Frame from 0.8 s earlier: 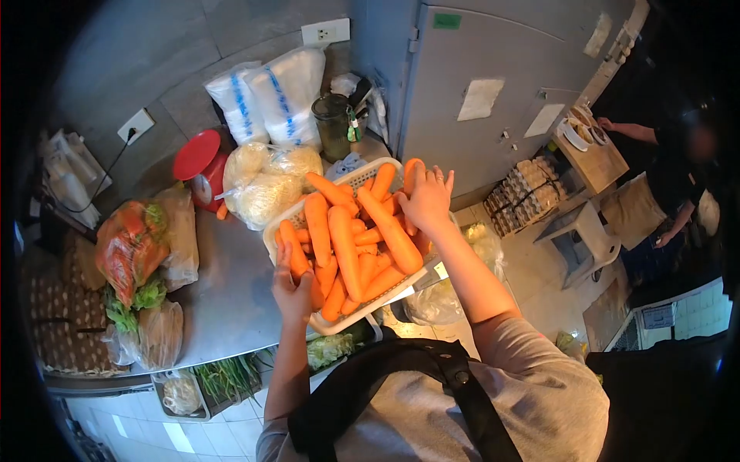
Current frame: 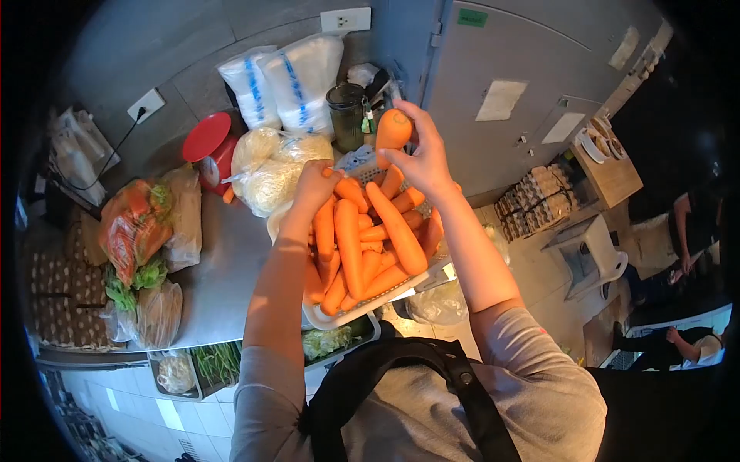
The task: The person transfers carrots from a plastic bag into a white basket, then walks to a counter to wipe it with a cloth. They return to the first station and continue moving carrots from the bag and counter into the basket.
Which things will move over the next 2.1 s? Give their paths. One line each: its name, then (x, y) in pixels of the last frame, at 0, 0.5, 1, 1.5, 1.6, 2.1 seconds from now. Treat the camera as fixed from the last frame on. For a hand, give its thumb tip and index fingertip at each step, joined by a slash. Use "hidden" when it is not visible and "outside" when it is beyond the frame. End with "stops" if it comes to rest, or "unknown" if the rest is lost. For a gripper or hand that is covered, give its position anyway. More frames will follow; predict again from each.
thick orange carrot: (393, 134) (347, 177) stops
short tapered orange carrot: (348, 189) (338, 201) (353, 200) stops
long orange carrot: (435, 228) (435, 228) (433, 216) (416, 208) (416, 209) (423, 193)
left hand: (342, 172)/(329, 162) (331, 199)/(322, 180) (347, 223)/(342, 193) (305, 211)/(293, 189) (272, 203)/(260, 188) (234, 196)/(230, 189)
right hand: (385, 150)/(395, 105) (352, 179)/(345, 159) (433, 196)/(449, 175) (415, 198)/(421, 162) (414, 198)/(424, 161) (402, 240)/(438, 191)

